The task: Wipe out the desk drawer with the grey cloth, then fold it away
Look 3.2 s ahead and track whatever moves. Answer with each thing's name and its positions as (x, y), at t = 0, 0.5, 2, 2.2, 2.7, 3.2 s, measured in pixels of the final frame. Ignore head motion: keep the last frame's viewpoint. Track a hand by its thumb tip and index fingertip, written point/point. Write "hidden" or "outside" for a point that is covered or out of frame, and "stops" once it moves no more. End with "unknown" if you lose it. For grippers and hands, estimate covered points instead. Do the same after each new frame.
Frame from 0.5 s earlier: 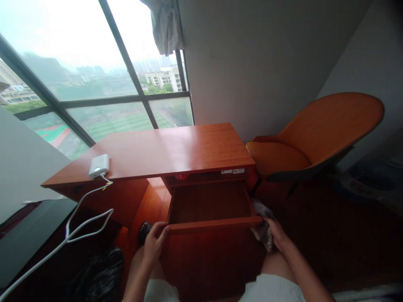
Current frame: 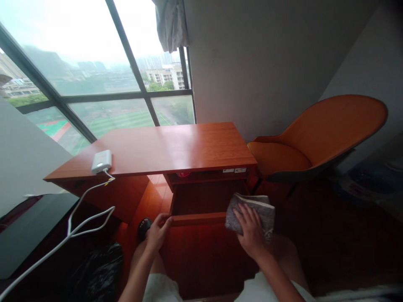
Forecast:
grey patterned cloth: (251, 215) (181, 223) (280, 225) (261, 222) (200, 224) (180, 224)
left hand: (172, 218)/(171, 217) (154, 226)/(161, 221) (164, 230)/(164, 223) stops
right hand: (241, 228)/(235, 211) (161, 247)/(158, 225) (279, 224)/(277, 226) (265, 224)/(265, 218) (188, 238)/(185, 220) (172, 235)/(167, 225)

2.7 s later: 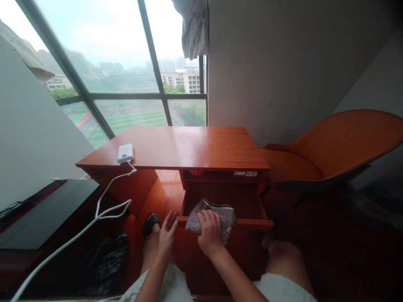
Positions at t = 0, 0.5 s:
grey patterned cloth: (212, 219) (192, 217)
right hand: (199, 230)/(197, 214) (184, 226)/(180, 217)

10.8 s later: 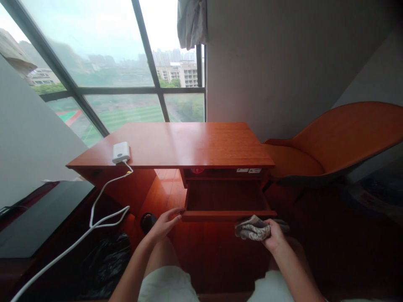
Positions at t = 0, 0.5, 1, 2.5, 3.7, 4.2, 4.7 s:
grey patterned cloth: (253, 229) (250, 226) hidden (260, 217) (254, 239) stops
wooden desk drawer: (227, 200) (227, 201) (228, 201) (225, 202) (222, 188) (222, 183) (228, 180)
left hand: (182, 217)/(185, 210) (183, 215)/(186, 210) (174, 212)/(185, 212) (183, 219)/(182, 209) (187, 189)/(186, 187) (189, 190)/(188, 186) (230, 232)/(233, 223)
right hand: (263, 222)/(262, 219) (236, 227)/(245, 218) unknown

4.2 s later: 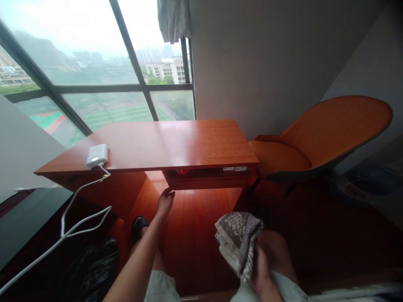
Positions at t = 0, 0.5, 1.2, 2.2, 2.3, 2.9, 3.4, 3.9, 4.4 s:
grey patterned cloth: (239, 240) (236, 242) (225, 247) (218, 212) (212, 215) (214, 220) (215, 206) (215, 205) (215, 214)
left hand: (174, 192)/(174, 188) (211, 236)/(215, 225) (211, 240)/(217, 228) (219, 239)/(221, 214) (215, 235)/(218, 211) (188, 209)/(184, 214) (176, 195)/(176, 197) (173, 191)/(175, 191) (192, 194)/(191, 197)
right hand: (251, 239)/(237, 235) (256, 238)/(239, 235) (229, 247)/(225, 245) (220, 220)/(223, 207) (222, 216)/(221, 210) (245, 202)/(242, 199) (256, 187)/(251, 184) (258, 189)/(254, 188) (243, 196)/(244, 204)

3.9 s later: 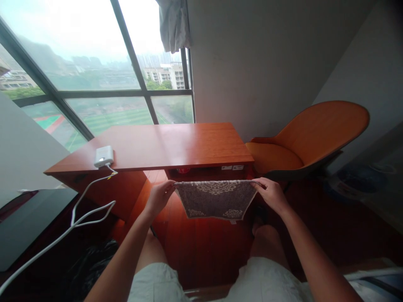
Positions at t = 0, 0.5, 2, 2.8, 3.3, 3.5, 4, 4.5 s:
grey patterned cloth: (215, 199) (215, 207) (212, 210) (216, 200) (208, 168) (207, 142) (206, 137) (206, 146)
left hand: (177, 187)/(178, 187) (194, 189)/(193, 193) (206, 199)/(209, 199) (195, 186)/(197, 184) (186, 137)/(187, 132) (185, 100)/(185, 98) (191, 119)/(192, 117) (190, 153)/(195, 152)
right hand: (253, 183)/(250, 183) (239, 189)/(240, 198) (231, 205)/(227, 197) (237, 183)/(234, 178) (233, 134)/(231, 127) (222, 96)/(223, 93) (216, 113)/(218, 111) (221, 156)/(217, 155)

